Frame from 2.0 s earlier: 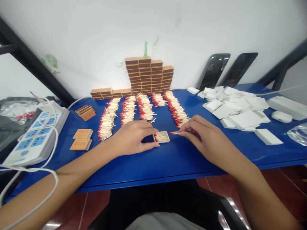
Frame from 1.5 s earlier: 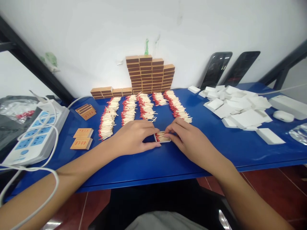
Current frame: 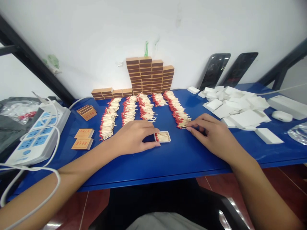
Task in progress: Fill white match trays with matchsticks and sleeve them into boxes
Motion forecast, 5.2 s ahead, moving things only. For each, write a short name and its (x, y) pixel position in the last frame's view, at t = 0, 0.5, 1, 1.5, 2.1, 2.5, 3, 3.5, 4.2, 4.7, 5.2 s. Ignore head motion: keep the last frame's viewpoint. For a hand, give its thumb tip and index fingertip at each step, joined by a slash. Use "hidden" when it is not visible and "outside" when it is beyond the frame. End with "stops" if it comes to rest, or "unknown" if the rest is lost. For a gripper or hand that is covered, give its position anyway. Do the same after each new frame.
white match tray: (163, 137) (163, 136) (163, 137) (162, 137) (162, 137) (163, 138) (159, 137) (157, 130) (148, 117) (152, 107) (153, 106)
orange matchbox sleeve: (85, 110) (85, 110) (85, 110) (85, 110) (85, 110) (85, 110) (85, 110) (85, 110) (85, 110) (86, 113) (90, 115)
small bunch of red-tipped matchsticks: (183, 127) (183, 129) (168, 136) (162, 136) (163, 136) hidden hidden hidden hidden hidden hidden
left hand: (160, 143)/(160, 134) (160, 143)/(159, 134) (160, 143)/(160, 134) (161, 145)/(159, 135) (161, 144)/(160, 134) (161, 145)/(159, 135) (159, 143)/(155, 135) (155, 136)/(152, 128) (143, 118)/(141, 108) (92, 112)/(86, 112) (94, 113)/(92, 110)
right hand: (191, 128)/(187, 128) (189, 128)/(189, 130) (176, 134)/(175, 137) (170, 135)/(169, 137) (166, 134)/(166, 131) (166, 134)/(166, 129) (176, 97)/(180, 102) (162, 77)/(165, 86) (152, 122)/(151, 115) (156, 111)/(157, 105) (156, 110)/(158, 104)

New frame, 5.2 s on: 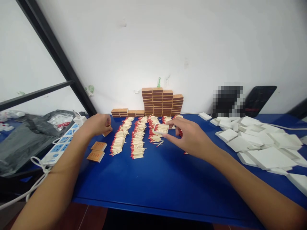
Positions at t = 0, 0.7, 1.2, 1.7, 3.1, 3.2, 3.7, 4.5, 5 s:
white match tray: (162, 129) (154, 137) (160, 129) (162, 131) hidden hidden hidden hidden hidden
orange matchbox sleeve: (107, 129) (143, 128) (147, 125) (152, 129) (131, 106) (131, 108) stops
left hand: (111, 128)/(110, 125) (146, 122)/(148, 123) (146, 122)/(148, 120) (151, 135)/(152, 125) (130, 110)/(129, 105) (130, 110)/(129, 106) (132, 112)/(132, 110) (143, 130)/(146, 122) (143, 130)/(147, 123)
right hand: (164, 133)/(166, 127) (158, 142)/(157, 133) (162, 135)/(163, 128) (160, 136)/(160, 126) (164, 130)/(161, 119) (166, 130)/(161, 123) (177, 119)/(172, 120) (203, 117)/(208, 116) (199, 117)/(203, 114)

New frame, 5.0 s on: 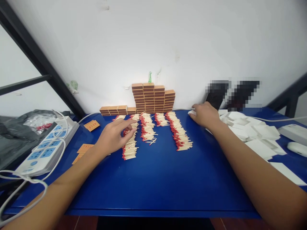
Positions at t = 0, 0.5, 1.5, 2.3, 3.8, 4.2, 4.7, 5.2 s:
white match tray: (192, 113) (183, 110) (162, 156) (159, 153) (160, 154) stops
small bunch of red-tipped matchsticks: hidden hidden hidden (185, 152) (182, 155) (179, 155) (179, 155) (161, 155)
left hand: (134, 130)/(138, 123) (142, 136)/(144, 128) (158, 164)/(158, 152) (157, 161)/(157, 149) (157, 162)/(157, 151) (157, 162)/(157, 150) (157, 162)/(157, 151) (159, 163)/(159, 153)
right hand: (190, 113)/(193, 110) (178, 106)/(177, 107) (189, 148)/(194, 147) (184, 145)/(189, 147) (185, 157)/(190, 159) (182, 155)/(187, 158) (182, 153)/(187, 159) (166, 156)/(169, 160)

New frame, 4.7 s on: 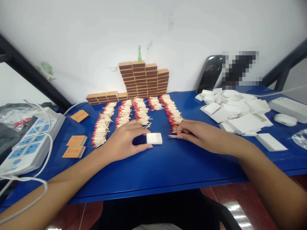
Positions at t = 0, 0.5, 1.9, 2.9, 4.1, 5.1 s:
small bunch of red-tipped matchsticks: (174, 136) (156, 138) (156, 143) stops
right hand: (177, 134)/(181, 139) (161, 139)/(164, 142) (186, 133)/(188, 135) (187, 131)/(190, 134) (182, 137)/(184, 140) (182, 135)/(186, 139)

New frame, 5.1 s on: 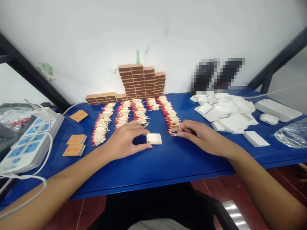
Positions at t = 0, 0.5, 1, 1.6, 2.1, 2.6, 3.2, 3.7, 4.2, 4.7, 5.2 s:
small bunch of red-tipped matchsticks: (174, 135) (156, 140) (156, 142) hidden hidden hidden hidden hidden hidden hidden hidden
small bunch of red-tipped matchsticks: hidden hidden hidden hidden hidden (173, 132) (172, 134) (162, 137) (155, 140) hidden hidden
right hand: (177, 133)/(181, 137) (161, 139)/(162, 141) (162, 141)/(164, 142) (159, 142)/(159, 142) (180, 130)/(180, 130) (178, 131)/(180, 134) (178, 133)/(180, 136) (169, 135)/(169, 137) (177, 128)/(177, 130) (177, 131)/(175, 131) (178, 132)/(180, 134)

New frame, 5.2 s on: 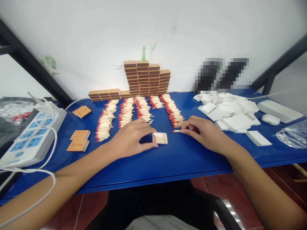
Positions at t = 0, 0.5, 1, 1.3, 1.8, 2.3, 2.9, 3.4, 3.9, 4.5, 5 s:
small bunch of red-tipped matchsticks: (177, 131) (171, 131) (166, 134) (160, 135) (159, 136) hidden hidden hidden hidden hidden hidden
small bunch of red-tipped matchsticks: hidden hidden hidden hidden hidden (179, 130) (179, 130) (178, 132) (177, 134) (175, 135) (160, 138)
right hand: (182, 129)/(183, 132) (177, 130)/(177, 132) (174, 133)/(173, 134) (166, 135)/(166, 135) (184, 127)/(182, 127) (185, 128)/(186, 130) (186, 129)/(189, 132) (180, 132)/(179, 128) (180, 133)/(183, 135) (180, 133)/(182, 136) (164, 137)/(163, 140)

